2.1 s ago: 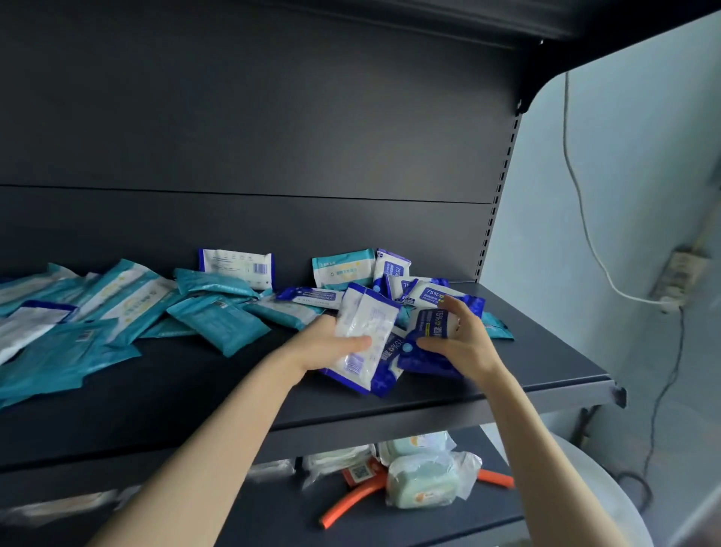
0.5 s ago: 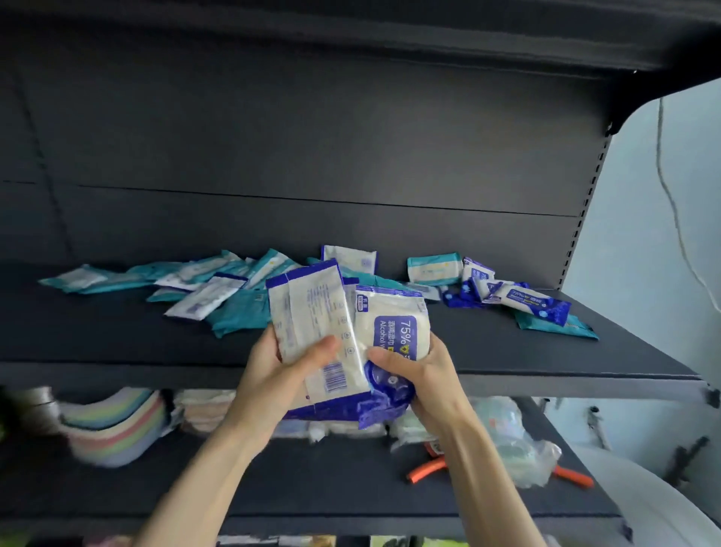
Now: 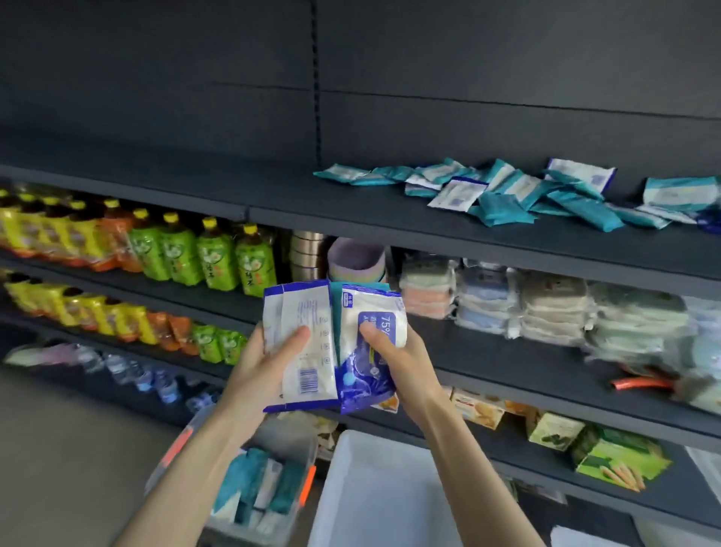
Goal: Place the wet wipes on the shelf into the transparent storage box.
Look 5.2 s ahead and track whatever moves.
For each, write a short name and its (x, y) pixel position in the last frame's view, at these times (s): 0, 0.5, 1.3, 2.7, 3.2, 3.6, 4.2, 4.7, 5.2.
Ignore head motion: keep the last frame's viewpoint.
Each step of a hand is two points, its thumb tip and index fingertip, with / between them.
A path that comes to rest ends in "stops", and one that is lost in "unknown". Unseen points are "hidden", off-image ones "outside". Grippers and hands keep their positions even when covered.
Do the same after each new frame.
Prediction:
bunch of white and blue wipe packs, barcode side up: (302, 344) (188, 387) (216, 468) hidden hidden hidden hidden hidden hidden
bunch of blue and white alcohol wipe packs: (370, 345) (232, 384) (238, 470) hidden hidden hidden hidden hidden hidden
left hand: (308, 331)/(303, 317) (189, 371)/(188, 363) (214, 453)/(213, 448) (404, 361)/(414, 350) outside outside outside outside outside
right hand: (356, 324)/(361, 319) (233, 361)/(236, 367) (244, 453)/(255, 456) (484, 401)/(486, 392) outside outside outside outside outside

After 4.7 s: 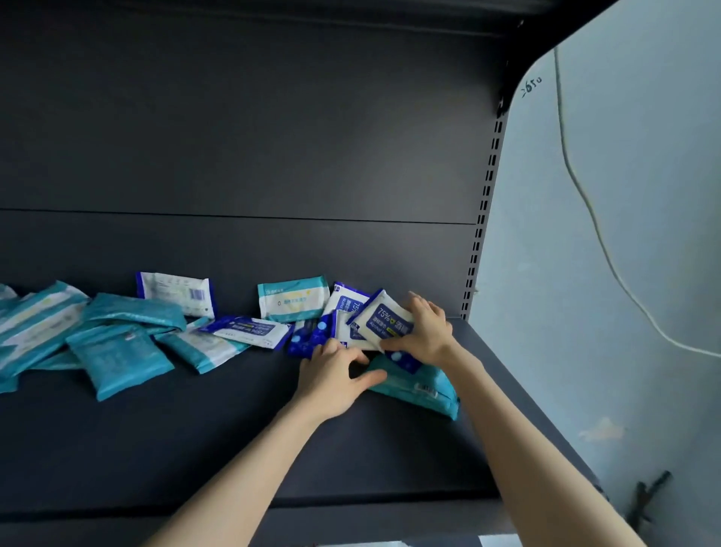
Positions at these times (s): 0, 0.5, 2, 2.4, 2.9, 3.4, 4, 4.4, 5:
bunch of teal and blue wipe packs: (417, 387) (413, 386) outside hidden hidden outside outside outside hidden
bunch of blue and white alcohol wipe packs: (389, 327) (393, 327) (224, 356) hidden hidden outside outside outside hidden
left hand: (384, 367)/(367, 356) (390, 373)/(359, 363) (110, 353)/(94, 316) unknown
right hand: (379, 342)/(400, 309) (379, 341)/(404, 332) (226, 359)/(250, 318) unknown

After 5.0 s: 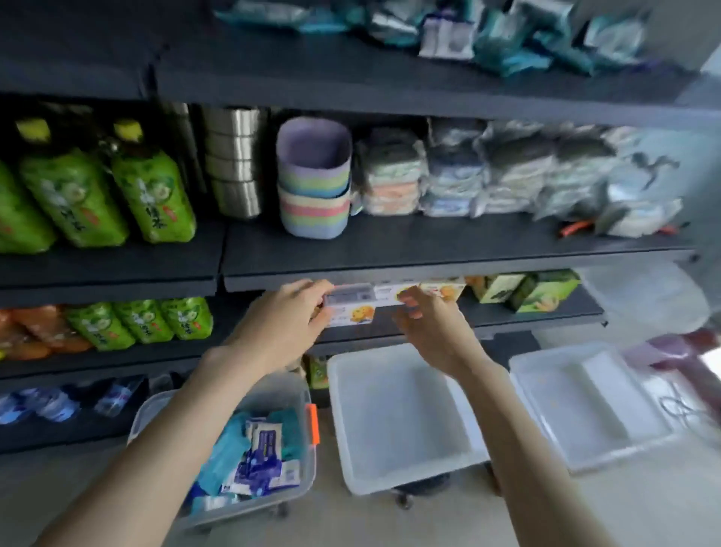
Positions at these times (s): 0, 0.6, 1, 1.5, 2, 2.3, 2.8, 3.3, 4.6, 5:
blue and white alcohol wipe pack: (624, 48) (624, 48) (624, 48) (624, 48) (624, 48) (633, 54) (635, 39) (623, 52) outside (606, 502)
bunch of teal and blue wipe packs: (695, 57) (695, 57) (695, 57) (695, 57) (695, 57) (684, 60) (661, 54) (676, 57) outside (626, 395)
left hand: (331, 300)/(338, 280) outside outside outside (649, 45)/(631, 41) (650, 52)/(614, 45) (638, 31)/(625, 25) (638, 45)/(607, 37) outside (584, 429)/(563, 439)
right hand: (396, 308)/(397, 293) outside outside outside (689, 50)/(672, 57) (681, 59)/(690, 57) (659, 52)/(665, 44) (664, 57)/(666, 54) outside (633, 360)/(604, 336)

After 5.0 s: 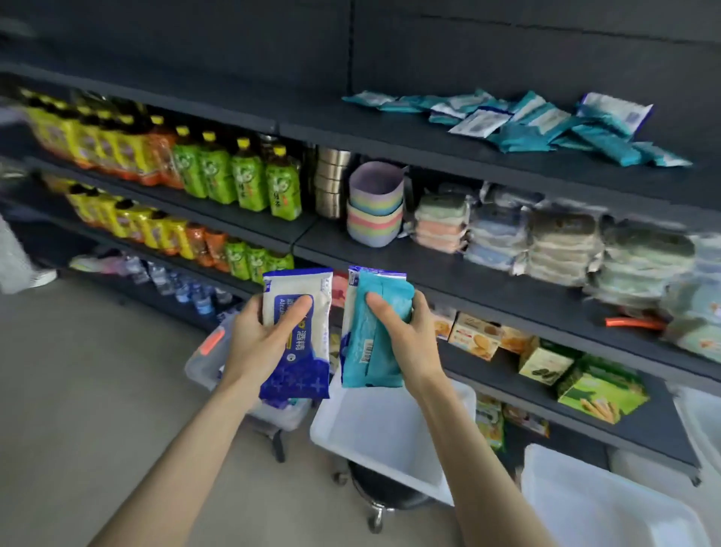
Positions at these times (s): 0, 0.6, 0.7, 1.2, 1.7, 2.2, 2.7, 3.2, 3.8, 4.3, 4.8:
blue and white alcohol wipe pack: (297, 334) (203, 323) (207, 325) (233, 349) (243, 359) (224, 338) hidden hidden hidden hidden hidden
bunch of teal and blue wipe packs: (376, 329) (253, 331) (252, 336) (259, 368) (265, 377) (265, 383) stops
bunch of teal wipe packs, barcode side up: (608, 143) (608, 143) (608, 143) (608, 143) (608, 143) (608, 143) (608, 143) (608, 143) (608, 143) (601, 150) (560, 125)
bunch of teal wipe packs with white stripe: (661, 155) (661, 155) (661, 155) (661, 155) (661, 155) (661, 155) (661, 155) (661, 155) (661, 155) (646, 158) (644, 115)
left hand: (307, 299)/(300, 302) (211, 301)/(205, 304) (213, 306)/(207, 309) (241, 340)/(235, 337) (248, 355)/(243, 351) (239, 326)/(241, 327) (314, 246)/(322, 240) (517, 156)/(521, 153) (622, 132)/(607, 132) (619, 149)/(582, 137) (572, 118)/(547, 123)
right hand: (369, 296)/(382, 293) (247, 305)/(259, 308) (247, 312)/(257, 314) (258, 347)/(270, 349) (261, 352)/(282, 355) (263, 333)/(273, 335) (357, 253)/(371, 246) (588, 174)/(592, 171) (668, 141)/(666, 140) (638, 155)/(655, 151) (639, 110)/(638, 113)

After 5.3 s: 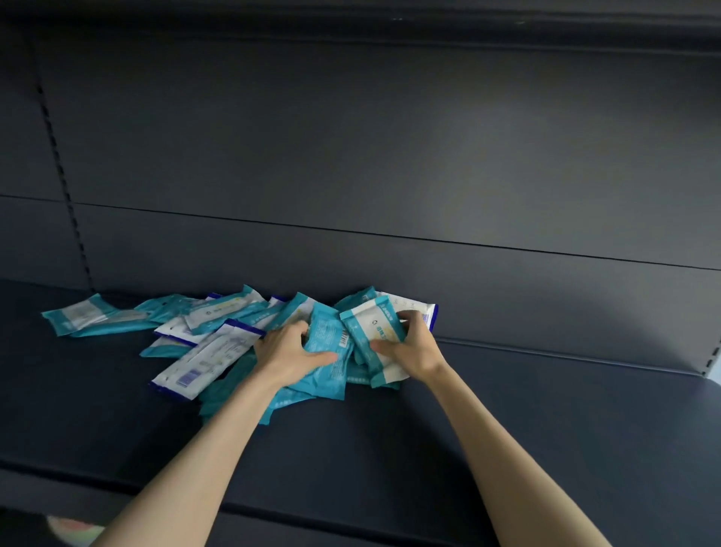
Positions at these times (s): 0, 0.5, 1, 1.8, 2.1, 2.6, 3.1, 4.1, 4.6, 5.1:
bunch of teal wipe packs, barcode side up: (323, 352) (348, 288) outside outside outside outside outside hidden hidden hidden
bunch of teal wipe packs with white stripe: (377, 339) (421, 312) outside outside outside outside outside hidden hidden hidden
left hand: (338, 350)/(312, 343) (353, 293)/(333, 275) outside outside outside outside outside outside (45, 544)/(88, 509) (332, 357)/(328, 341)
right hand: (368, 343)/(393, 320) (407, 317)/(419, 296) (5, 509)/(53, 472) outside outside outside outside outside outside/(205, 522) (386, 350)/(391, 333)

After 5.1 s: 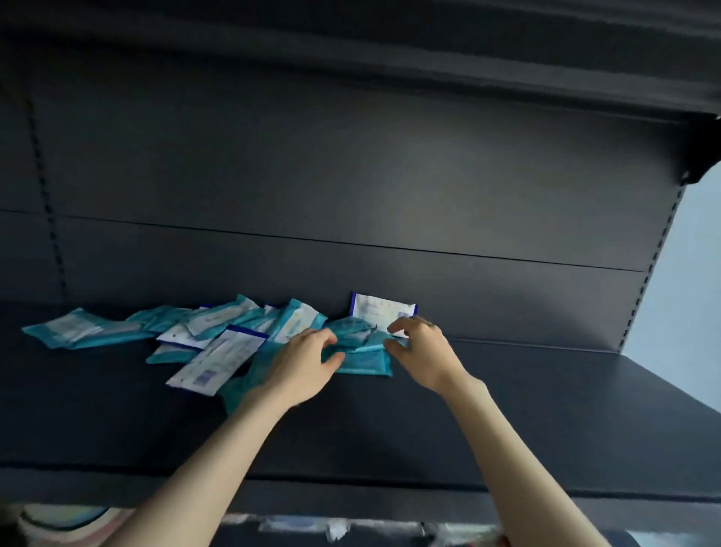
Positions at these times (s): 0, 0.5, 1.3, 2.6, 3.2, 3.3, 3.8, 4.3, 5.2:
bunch of teal wipe packs: (349, 332) (350, 332) (356, 314) outside outside outside outside outside outside
blue and white wipe pack bunched with a teal pack: (383, 311) (377, 312) (402, 335) (192, 502) outside outside outside outside outside
left hand: (343, 347)/(335, 334) (363, 346)/(342, 312) (348, 302)/(338, 321) (55, 463)/(64, 426) outside outside outside outside outside
right hand: (389, 337)/(389, 324) (384, 315)/(394, 300) (389, 336)/(397, 328) (172, 489)/(195, 457) outside outside outside outside outside

